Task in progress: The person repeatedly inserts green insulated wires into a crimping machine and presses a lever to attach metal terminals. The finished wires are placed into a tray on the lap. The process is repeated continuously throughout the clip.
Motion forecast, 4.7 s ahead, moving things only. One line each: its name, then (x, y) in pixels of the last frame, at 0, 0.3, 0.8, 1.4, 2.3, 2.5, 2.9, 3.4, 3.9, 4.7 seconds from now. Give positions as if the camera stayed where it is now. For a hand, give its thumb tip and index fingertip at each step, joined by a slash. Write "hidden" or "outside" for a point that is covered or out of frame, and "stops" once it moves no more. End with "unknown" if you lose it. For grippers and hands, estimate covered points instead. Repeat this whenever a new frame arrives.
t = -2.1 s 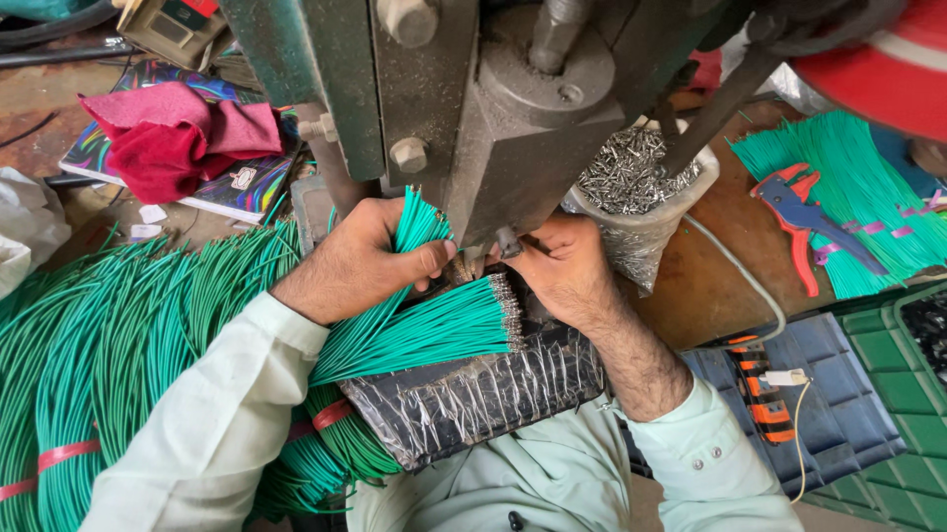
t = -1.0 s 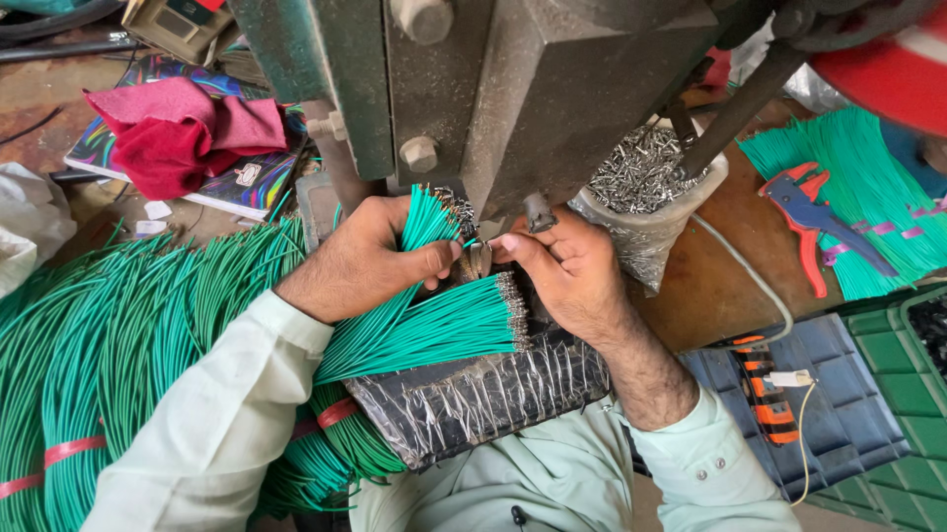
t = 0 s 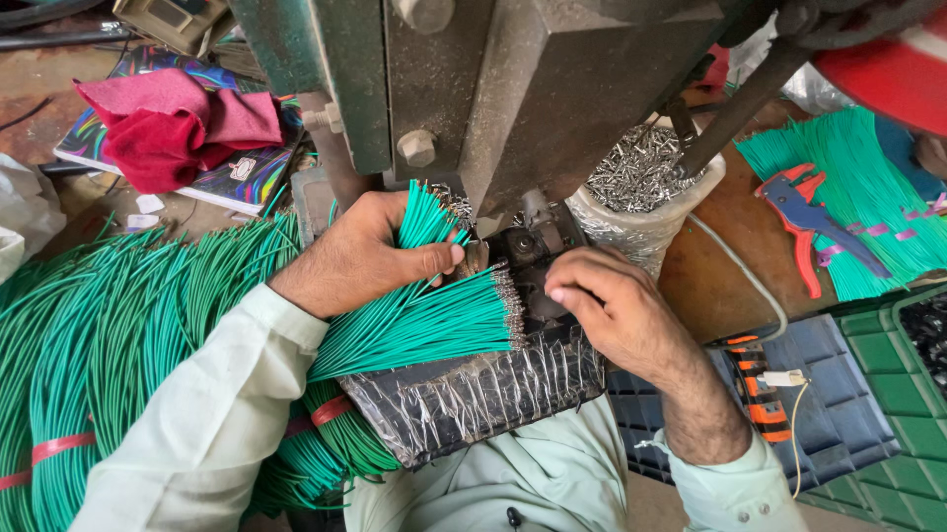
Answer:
left hand: (457, 256)/(452, 249) (452, 250)/(446, 255) (453, 250)/(445, 259) (462, 262)/(455, 258) (454, 258)/(448, 260) (452, 251)/(442, 260) (449, 251)/(443, 256) (459, 275)/(456, 268) (451, 250)/(447, 256) (453, 261)/(451, 258)
right hand: (560, 293)/(557, 284) (514, 240)/(511, 227) (496, 245)/(495, 240) (649, 171)/(645, 160) (564, 251)/(556, 244) (517, 243)/(509, 235) (495, 244)/(502, 246) (544, 300)/(536, 286) (515, 241)/(508, 235) (564, 285)/(557, 270)

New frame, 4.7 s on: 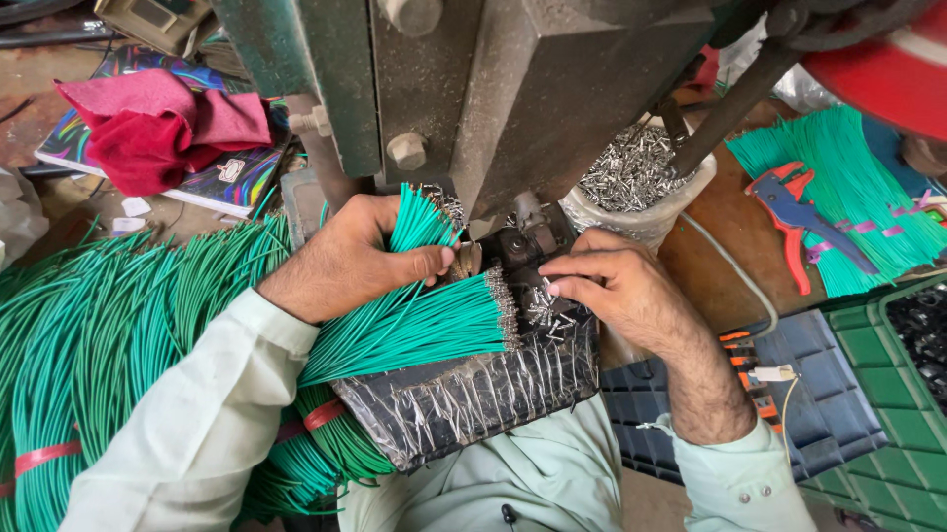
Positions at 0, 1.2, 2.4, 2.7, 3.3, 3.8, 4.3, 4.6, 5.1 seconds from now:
right hand: (557, 285)/(550, 271) (488, 242)/(487, 242) (512, 245)/(505, 230) (490, 245)/(488, 239) (514, 267)/(505, 257) (539, 257)/(535, 249) (490, 243)/(492, 243) (500, 261)/(495, 251) (543, 257)/(540, 251)

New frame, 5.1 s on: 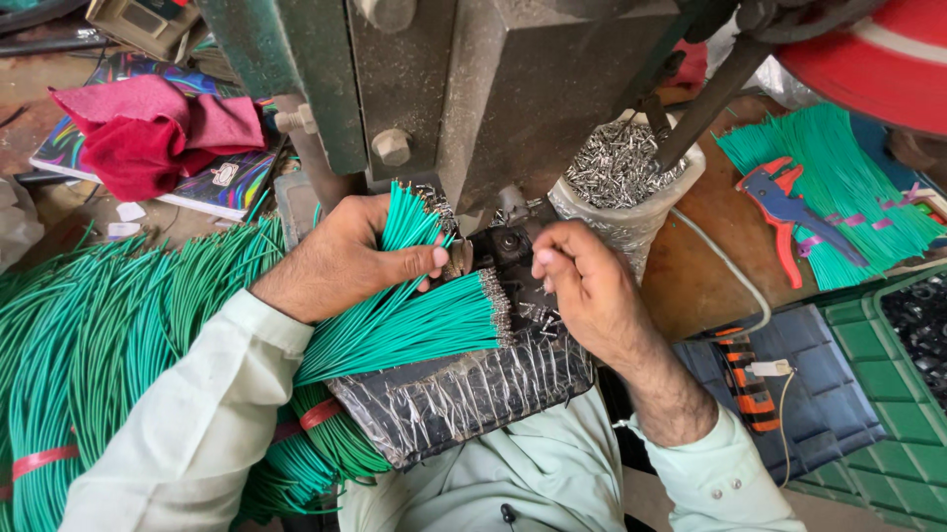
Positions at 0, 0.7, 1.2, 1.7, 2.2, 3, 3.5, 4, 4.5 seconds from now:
right hand: (535, 253)/(531, 247) (483, 243)/(483, 245) (534, 312)/(530, 301) (519, 238)/(509, 233) (485, 241)/(483, 239) (520, 240)/(510, 236) (485, 239)/(483, 240) (547, 298)/(541, 284) (498, 241)/(491, 235)

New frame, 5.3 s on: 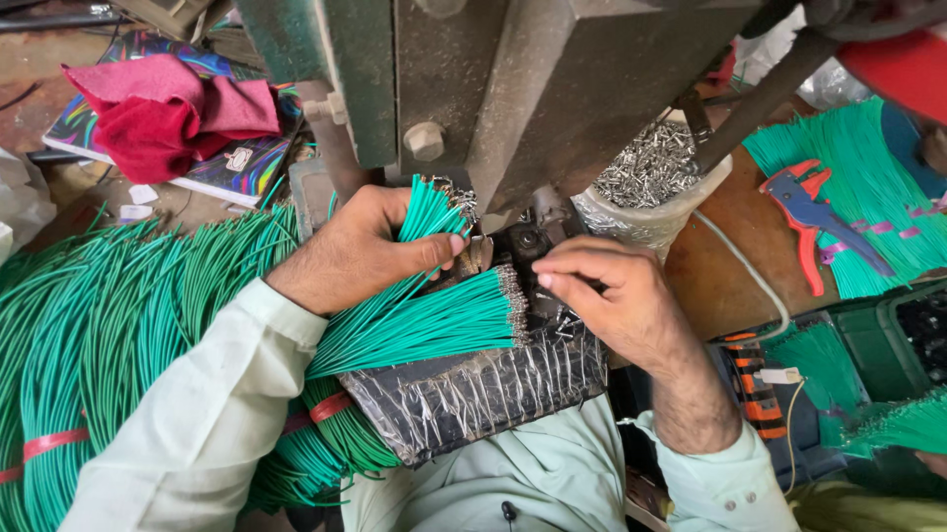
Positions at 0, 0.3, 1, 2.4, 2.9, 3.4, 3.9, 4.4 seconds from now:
right hand: (541, 289)/(535, 275) (547, 256)/(540, 244) (501, 236)/(496, 230) (506, 244)/(502, 233) (560, 290)/(559, 279) (504, 239)/(501, 235) (508, 250)/(505, 239) (560, 298)/(558, 288)

